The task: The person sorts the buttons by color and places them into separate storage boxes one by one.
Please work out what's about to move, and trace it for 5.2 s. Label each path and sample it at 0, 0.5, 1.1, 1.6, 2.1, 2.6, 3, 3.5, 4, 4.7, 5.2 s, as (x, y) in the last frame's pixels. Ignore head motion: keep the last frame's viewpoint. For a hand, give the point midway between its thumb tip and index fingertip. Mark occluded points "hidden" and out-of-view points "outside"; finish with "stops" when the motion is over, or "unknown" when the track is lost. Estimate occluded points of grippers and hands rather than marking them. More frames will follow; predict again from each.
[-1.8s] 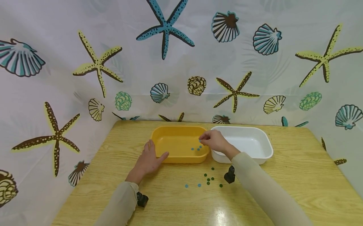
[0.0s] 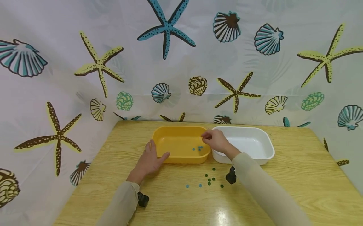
light blue button: (200, 185) (200, 185) (200, 185) (200, 185) (200, 185) (200, 185) (200, 185) (199, 185) (200, 183) (202, 167) (202, 153)
right hand: (190, 136) (194, 149) (194, 169) (191, 176) (189, 178) (189, 178) (189, 178) (189, 178) (190, 176) (191, 161) (190, 150)

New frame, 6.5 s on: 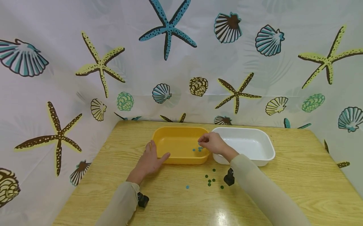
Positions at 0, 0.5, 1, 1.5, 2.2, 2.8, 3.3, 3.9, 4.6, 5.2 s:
right hand: (188, 140) (188, 137) (188, 135) (188, 135) (188, 139) (183, 161) (181, 174) (179, 179) (177, 180) (181, 179)

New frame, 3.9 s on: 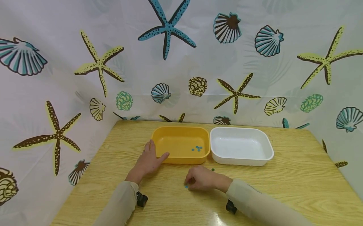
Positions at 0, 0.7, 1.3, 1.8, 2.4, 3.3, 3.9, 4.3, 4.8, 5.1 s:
light blue button: (187, 186) (186, 186) (188, 185) (191, 179) (203, 160) (205, 145) (202, 141) (202, 140) stops
right hand: (177, 178) (176, 180) (179, 179) (182, 174) (191, 156) (193, 142) (189, 139) (190, 137) stops

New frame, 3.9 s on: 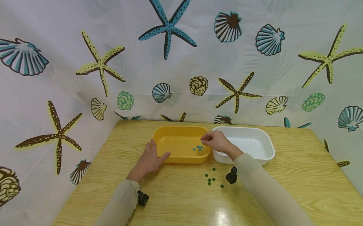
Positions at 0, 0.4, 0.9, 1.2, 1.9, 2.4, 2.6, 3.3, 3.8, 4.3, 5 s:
right hand: (190, 138) (191, 137) (190, 135) (190, 134) (191, 134) (200, 137) (208, 137) (241, 140) (251, 143) stops

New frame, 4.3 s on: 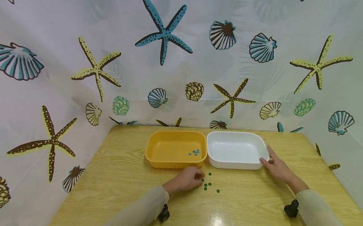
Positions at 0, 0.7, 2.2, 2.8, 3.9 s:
dark green button: (202, 180) (202, 180) (212, 160) (214, 149) (216, 147)
left hand: (192, 172) (192, 175) (200, 156) (203, 146) (204, 144)

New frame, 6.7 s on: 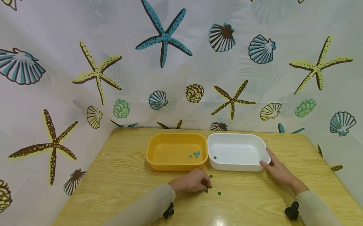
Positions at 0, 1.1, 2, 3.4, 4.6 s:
dark green button: (206, 187) (207, 187) (206, 187) (218, 158) (224, 152)
left hand: (196, 181) (195, 180) (194, 179) (205, 154) (211, 149)

